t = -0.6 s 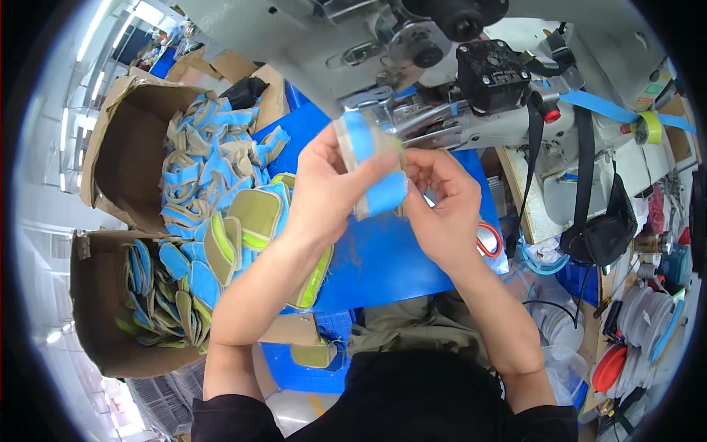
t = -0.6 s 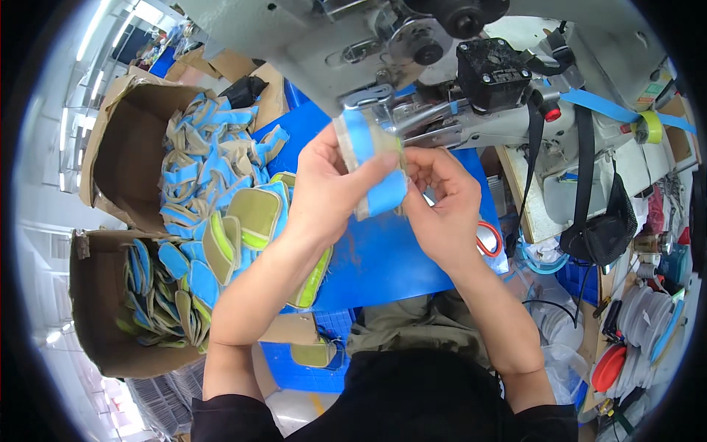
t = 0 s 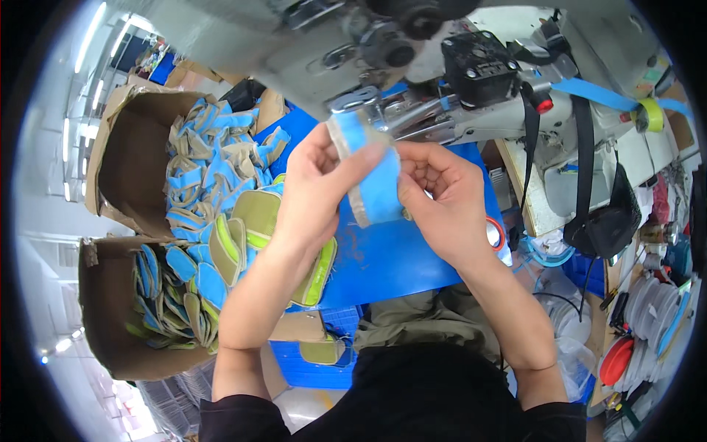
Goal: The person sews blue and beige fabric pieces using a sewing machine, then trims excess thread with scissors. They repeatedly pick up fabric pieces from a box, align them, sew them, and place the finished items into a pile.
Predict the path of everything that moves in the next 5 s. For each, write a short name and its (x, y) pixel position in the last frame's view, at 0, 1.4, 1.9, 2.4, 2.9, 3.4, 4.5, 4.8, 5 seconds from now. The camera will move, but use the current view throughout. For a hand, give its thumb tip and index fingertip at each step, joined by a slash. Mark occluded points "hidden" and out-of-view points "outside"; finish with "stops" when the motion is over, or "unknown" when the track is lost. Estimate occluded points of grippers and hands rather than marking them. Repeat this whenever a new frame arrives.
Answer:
left hand: (380, 153)/(369, 129) (375, 138)/(365, 118) (380, 139)/(369, 118) (387, 143)/(369, 114) (368, 157)/(376, 148) (341, 148)/(366, 146) (364, 163)/(374, 156) (367, 158)/(378, 152) (378, 160)/(383, 153)
right hand: (394, 179)/(388, 154) (394, 182)/(389, 156) (396, 182)/(393, 157) (398, 178)/(394, 152) (392, 180)/(387, 154) (396, 196)/(389, 170) (397, 186)/(398, 166) (402, 183)/(403, 169) (403, 186)/(405, 168)

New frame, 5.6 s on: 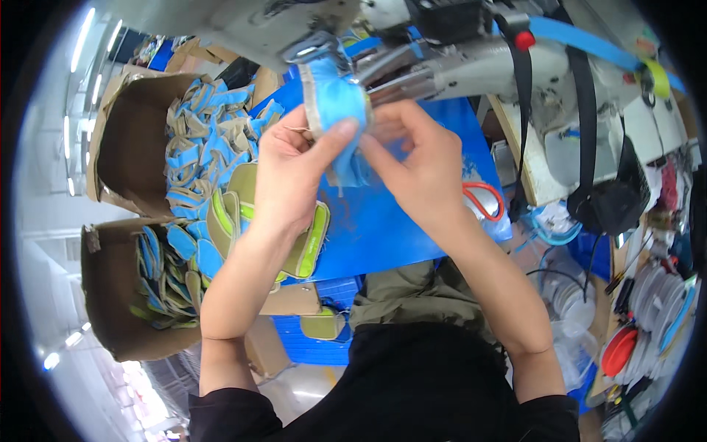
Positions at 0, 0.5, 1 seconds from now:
left hand: (352, 123)/(352, 106) (335, 116)/(351, 109) (358, 119)/(353, 101)

